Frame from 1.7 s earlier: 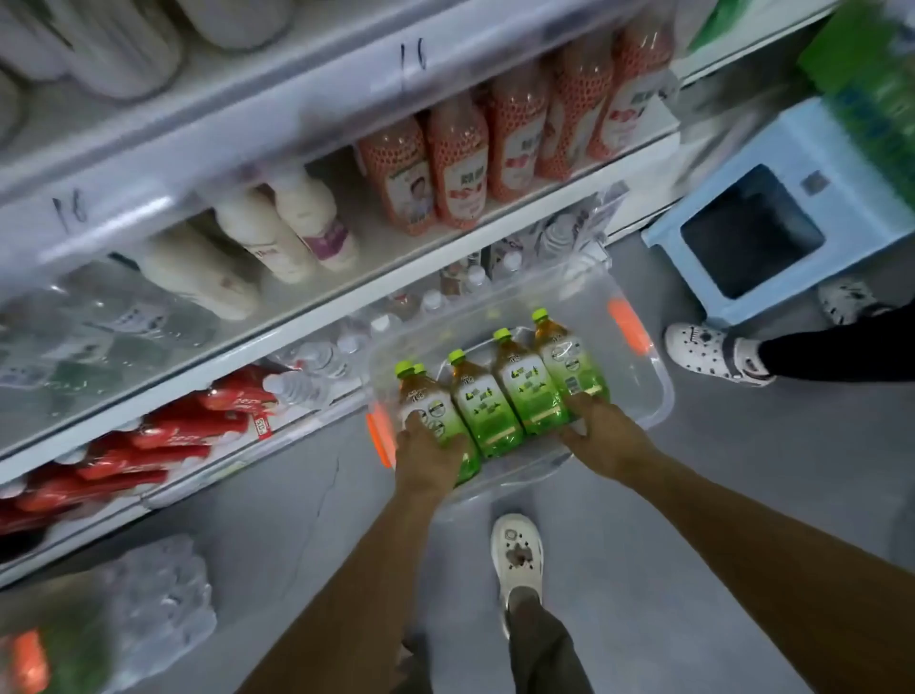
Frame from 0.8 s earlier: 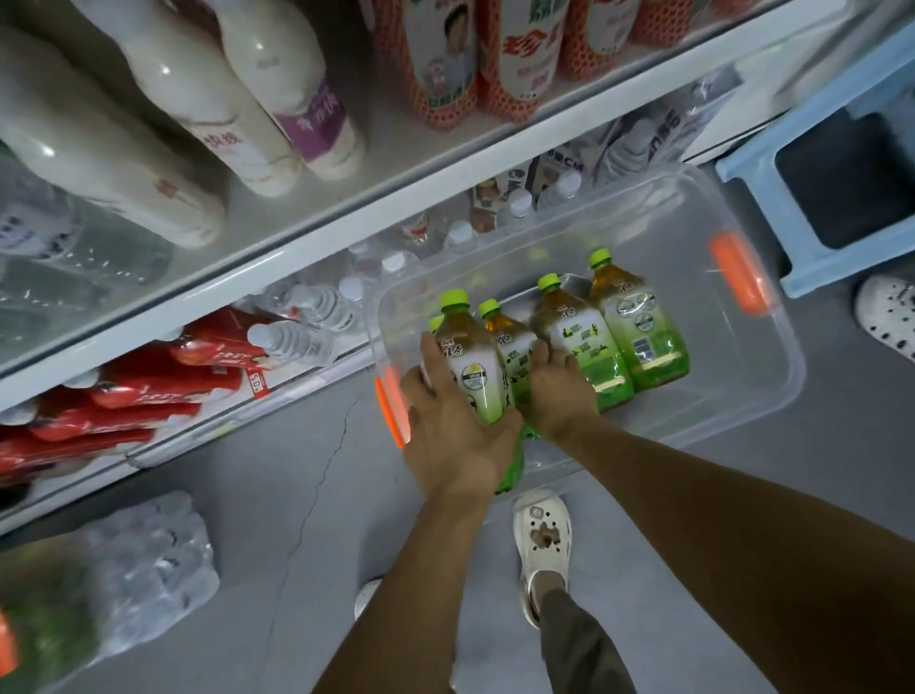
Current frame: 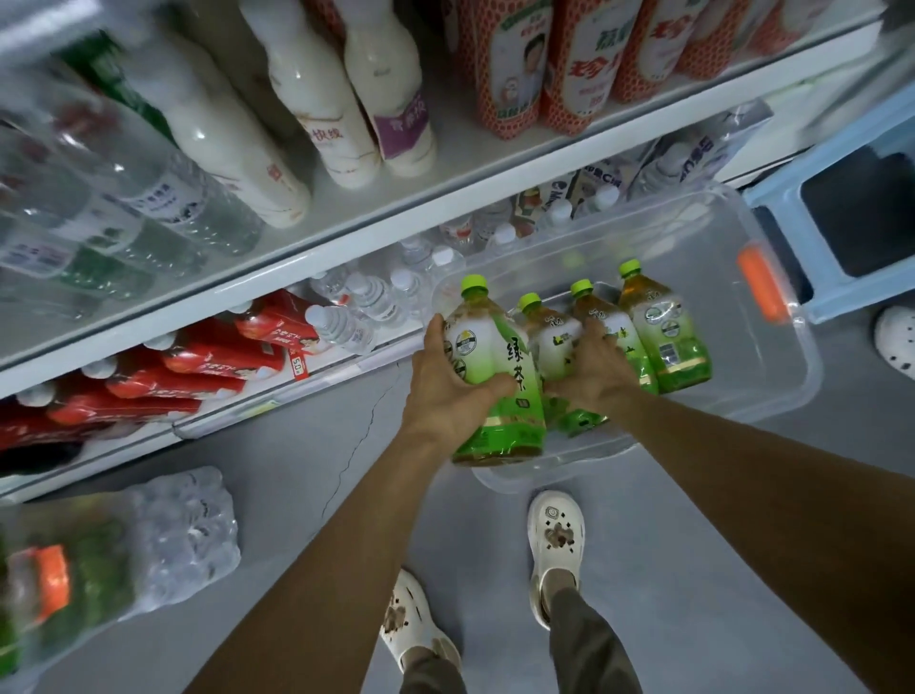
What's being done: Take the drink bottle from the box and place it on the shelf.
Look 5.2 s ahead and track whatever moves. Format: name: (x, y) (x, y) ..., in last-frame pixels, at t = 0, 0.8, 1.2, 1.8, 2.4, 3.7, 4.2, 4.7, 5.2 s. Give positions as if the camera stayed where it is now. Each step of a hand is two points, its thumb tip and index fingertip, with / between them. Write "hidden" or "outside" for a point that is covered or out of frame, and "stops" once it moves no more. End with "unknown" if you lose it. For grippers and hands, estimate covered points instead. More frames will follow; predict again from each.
green tea bottle: (490, 375) outside hidden hidden hidden hidden hidden hidden hidden

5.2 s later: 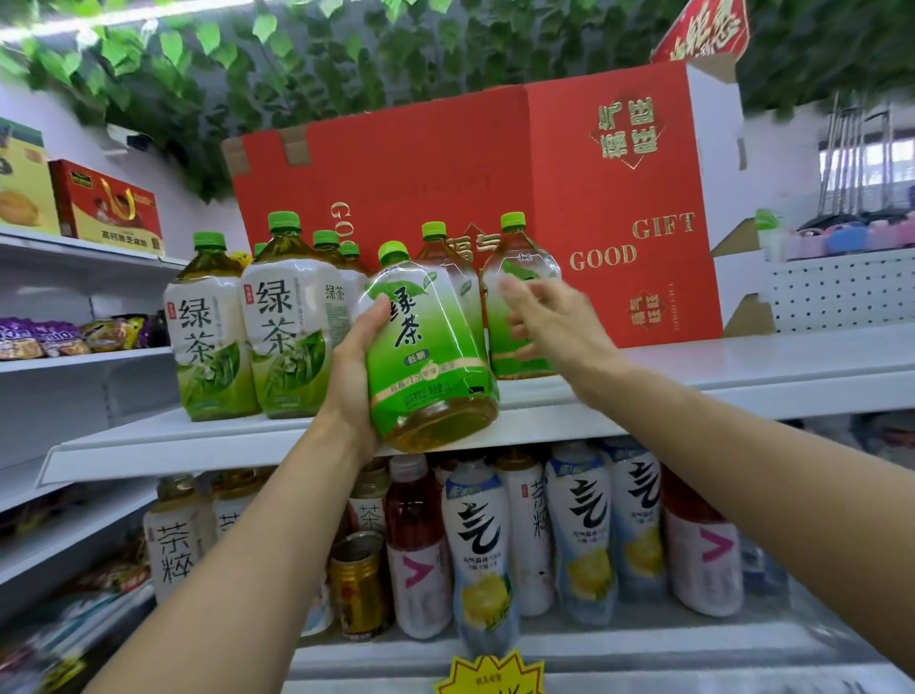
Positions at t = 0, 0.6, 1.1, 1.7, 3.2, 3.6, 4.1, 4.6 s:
green tea bottle: (425, 352) (638, 278) (630, 286) (601, 291) hidden hidden hidden hidden
green tea bottle: (448, 269) (441, 308) (439, 309) (441, 307) hidden hidden hidden hidden
left hand: (394, 303)/(435, 307) (452, 315)/(386, 313) (465, 336)/(413, 327) (475, 339)/(412, 322) unknown
right hand: (494, 278)/(507, 292) (627, 314)/(640, 281) (614, 317)/(620, 315) (584, 323)/(605, 321) unknown

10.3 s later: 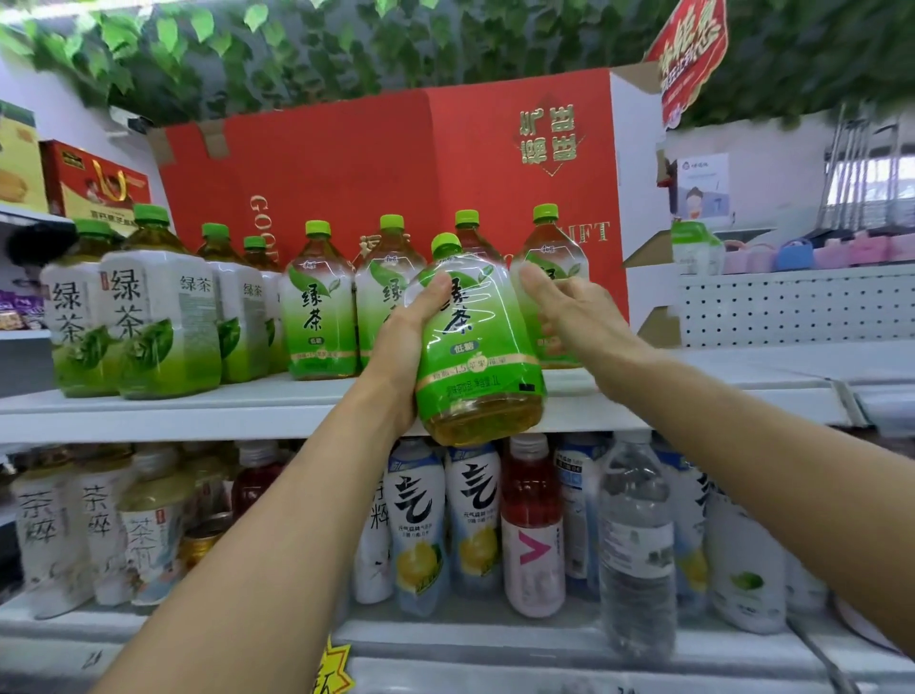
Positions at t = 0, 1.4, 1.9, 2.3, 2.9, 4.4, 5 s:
green tea bottle: (475, 343) (655, 284) (634, 286) (647, 271) stops
left hand: (457, 278)/(478, 299) (591, 356)/(566, 291) (573, 350)/(563, 296) (602, 339)/(576, 290) outside outside outside
right hand: (514, 258)/(526, 295) (644, 302)/(675, 287) (620, 307)/(643, 303) (672, 357)/(694, 322) outside unknown

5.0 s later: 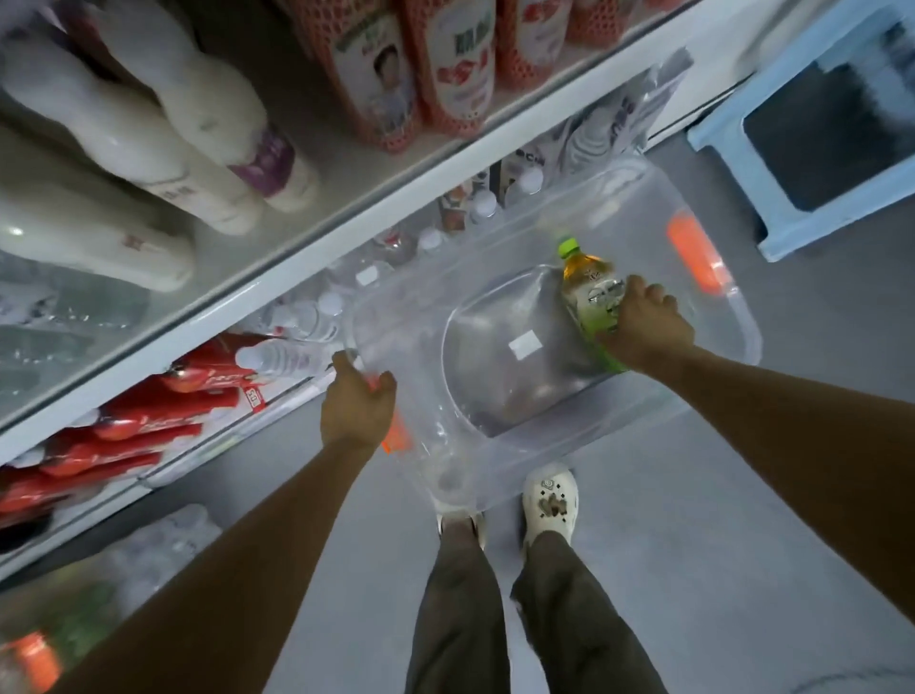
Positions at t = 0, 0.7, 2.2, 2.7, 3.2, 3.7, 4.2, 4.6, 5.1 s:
green tea bottle: (598, 301) (577, 339) hidden hidden hidden hidden hidden hidden hidden
right hand: (596, 325)/(636, 289) (547, 346)/(595, 324) unknown

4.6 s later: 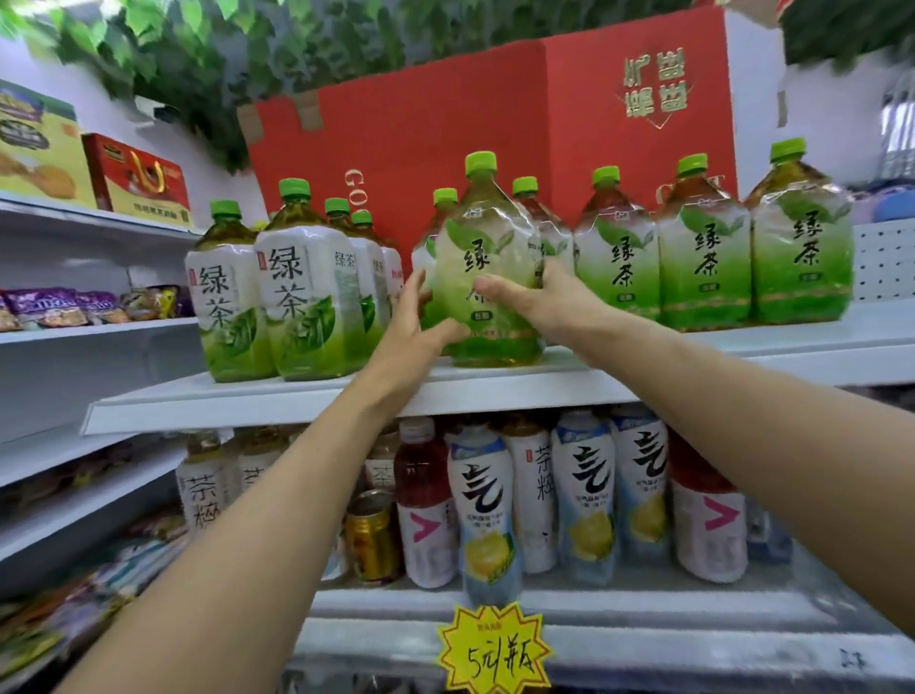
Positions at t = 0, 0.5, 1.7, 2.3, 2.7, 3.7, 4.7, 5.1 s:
green tea bottle: (488, 266) (436, 271) hidden hidden hidden hidden hidden hidden
left hand: (472, 322)/(429, 266) (478, 340)/(376, 261) outside outside outside outside outside outside
right hand: (468, 272)/(527, 268) (422, 282)/(464, 279) outside outside outside outside outside outside

